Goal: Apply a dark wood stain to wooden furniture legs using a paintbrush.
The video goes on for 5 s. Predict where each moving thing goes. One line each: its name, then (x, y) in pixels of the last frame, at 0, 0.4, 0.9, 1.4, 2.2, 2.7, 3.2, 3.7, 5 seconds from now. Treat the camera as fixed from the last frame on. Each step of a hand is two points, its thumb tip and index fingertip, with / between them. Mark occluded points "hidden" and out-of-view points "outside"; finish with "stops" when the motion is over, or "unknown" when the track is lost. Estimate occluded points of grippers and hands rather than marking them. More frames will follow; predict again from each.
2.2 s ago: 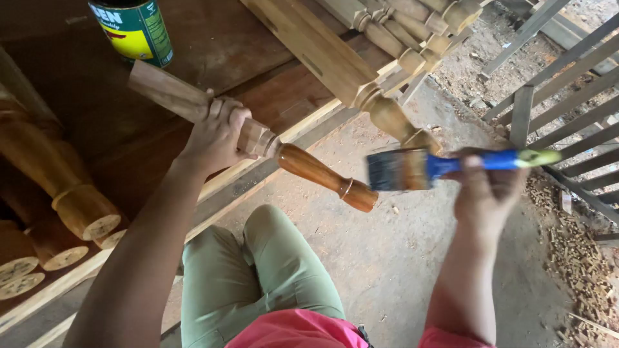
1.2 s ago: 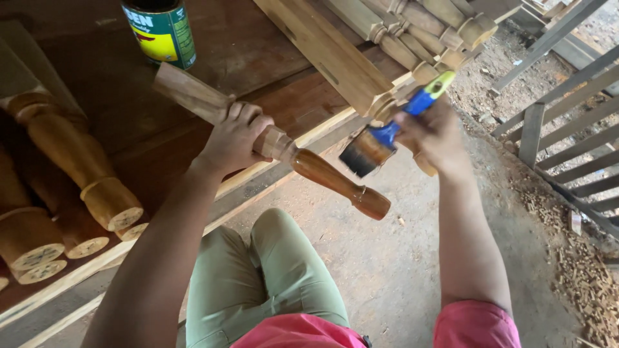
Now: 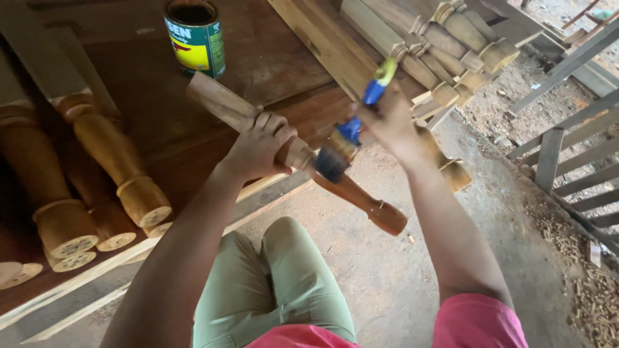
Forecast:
turned wooden furniture leg: (295, 153) (288, 161) (297, 146) (315, 153) (315, 152) (317, 152) (316, 155) (317, 152) (317, 149)
blue-handled paintbrush: (356, 124) (363, 138) (407, 158) (388, 177) (370, 198) (369, 201) (355, 216) (370, 206) (352, 219)
left hand: (289, 174)/(295, 133) (276, 174)/(285, 139) (302, 169)/(285, 124) (318, 180)/(300, 137) (313, 178)/(302, 132) (315, 181)/(301, 136) (316, 177)/(305, 145) (333, 150)/(293, 147) (326, 137)/(294, 140)
right hand: (354, 107)/(368, 101) (372, 133)/(380, 121) (407, 163)/(425, 148) (391, 179)/(406, 176) (365, 198)/(375, 197) (362, 202)/(374, 202) (352, 222)/(359, 221) (365, 210)/(372, 214) (346, 224)/(351, 223)

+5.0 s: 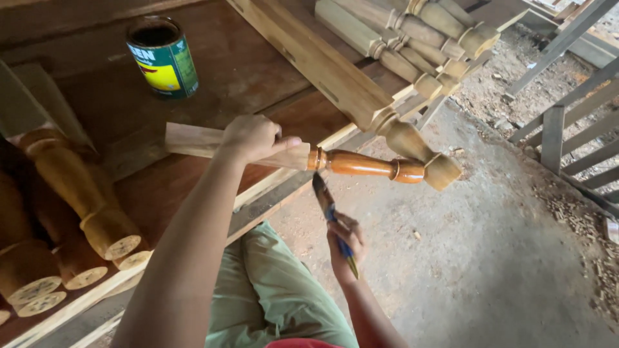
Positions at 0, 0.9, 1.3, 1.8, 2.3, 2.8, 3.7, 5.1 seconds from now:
turned wooden furniture leg: (293, 156) (292, 159) (293, 159) (293, 164) (290, 164) (284, 161) (280, 142) (275, 141)
blue-handled paintbrush: (335, 222) (347, 228) (343, 220) (383, 195) (378, 232) (411, 235) (339, 170) (345, 166)
left hand: (299, 144)/(270, 150) (298, 148)/(271, 148) (299, 152)/(273, 144) (296, 173)/(273, 146) (299, 181)/(266, 148) (287, 179)/(263, 145) (273, 165)/(258, 118) (266, 170)/(248, 128)
right hand: (329, 227)/(333, 226) (341, 232)/(347, 234) (338, 225)/(344, 228) (379, 195)/(391, 198) (374, 233)/(387, 238) (409, 240)/(429, 250) (336, 175)/(342, 176) (341, 170)/(347, 169)

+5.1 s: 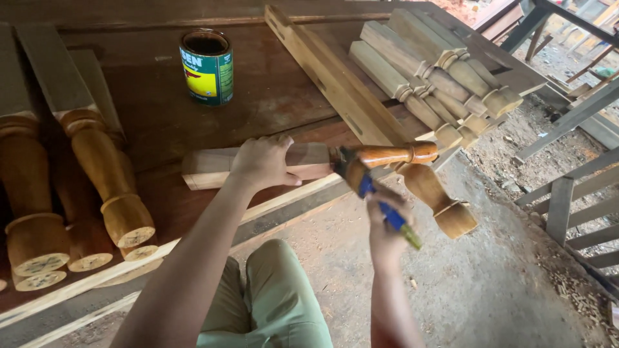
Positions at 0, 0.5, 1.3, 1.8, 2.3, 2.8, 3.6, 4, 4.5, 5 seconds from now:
blue-handled paintbrush: (374, 195) (374, 219) (406, 213) (390, 203) (444, 168) (455, 140) (396, 137) (398, 167) (393, 201) (384, 142)
right hand: (370, 198)/(376, 199) (368, 219)/(373, 218) (401, 212)/(407, 215) (384, 206)/(397, 204) (438, 164)/(446, 163) (449, 133)/(454, 132) (380, 135)/(386, 136) (389, 164)/(397, 162) (383, 198)/(389, 193) (375, 140)/(379, 138)

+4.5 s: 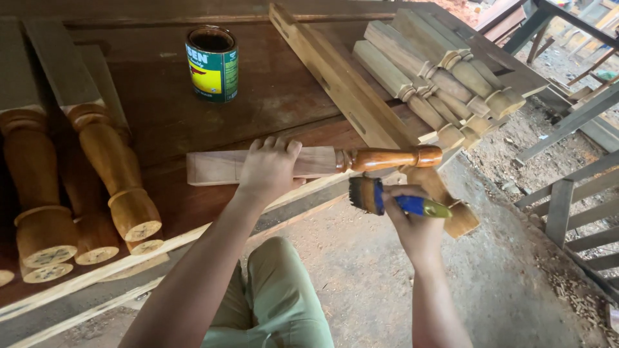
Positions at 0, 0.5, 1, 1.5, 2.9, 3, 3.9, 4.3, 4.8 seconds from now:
blue-handled paintbrush: (397, 201) (388, 142) (403, 170) (387, 223) (403, 143) (394, 162) (414, 215) (392, 218) (410, 169)
left hand: (299, 184)/(292, 151) (301, 182)/(298, 148) (299, 181)/(296, 150) (296, 174)/(296, 151) (300, 189)/(301, 157) (297, 180)/(301, 159) (309, 184)/(304, 146) (311, 186)/(306, 143) (304, 166)/(311, 147)
right hand: (386, 198)/(392, 193) (379, 139)/(383, 137) (391, 169)/(401, 165) (380, 223)/(385, 222) (394, 139)/(395, 137) (388, 158)/(392, 155) (406, 213)/(416, 213) (383, 215)/(393, 214) (402, 167)/(410, 166)

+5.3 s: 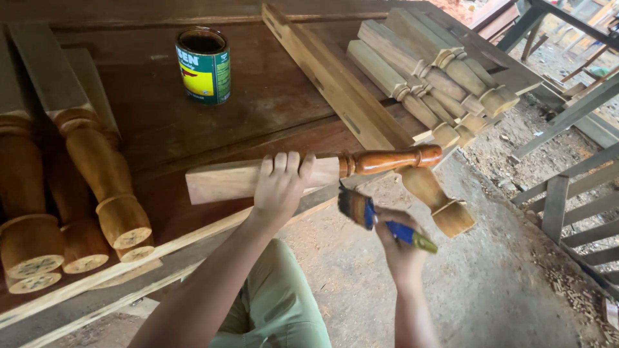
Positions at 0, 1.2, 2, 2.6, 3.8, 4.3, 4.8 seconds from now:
blue-handled paintbrush: (384, 220) (385, 147) (400, 201) (413, 209) (473, 167) (473, 152) (469, 162)
left hand: (301, 174)/(307, 154) (304, 190)/(312, 169) (306, 189)/(312, 170) (308, 183)/(313, 161) (309, 184)/(305, 149) (305, 184)/(310, 153) (303, 184)/(310, 153)
right hand: (378, 221)/(382, 219) (377, 143)/(384, 140) (389, 196)/(395, 194) (405, 207)/(412, 204) (470, 161)/(480, 162) (468, 148)/(474, 145) (463, 158)/(471, 156)

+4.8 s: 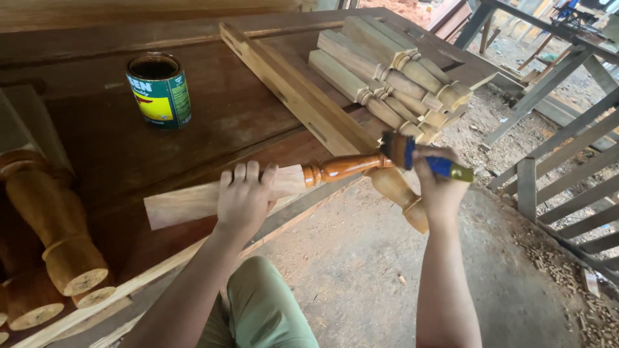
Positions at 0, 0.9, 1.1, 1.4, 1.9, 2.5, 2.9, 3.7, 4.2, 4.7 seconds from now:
turned wooden furniture leg: (279, 183) (279, 186) (279, 185) (279, 192) (281, 191) (291, 195) stops
blue-handled paintbrush: (425, 159) (434, 174) (409, 180) (402, 217) (463, 150) (453, 139) (450, 141) (442, 159) (408, 156) (371, 162)
left hand: (269, 197)/(272, 166) (269, 195)/(273, 169) (269, 193)/(274, 169) (275, 209)/(270, 179) (277, 204)/(277, 168) (286, 203)/(289, 177) (285, 205)/(288, 177) (286, 206)/(287, 178) (289, 198)/(285, 183) (289, 197)/(287, 185)
right hand: (418, 156)/(425, 154) (423, 172)/(428, 168) (405, 177)/(409, 176) (391, 216)/(396, 216) (464, 145)/(480, 140) (448, 134)/(458, 131) (448, 136)/(459, 132) (432, 157)/(446, 152) (410, 149)/(421, 147) (364, 159)/(375, 156)

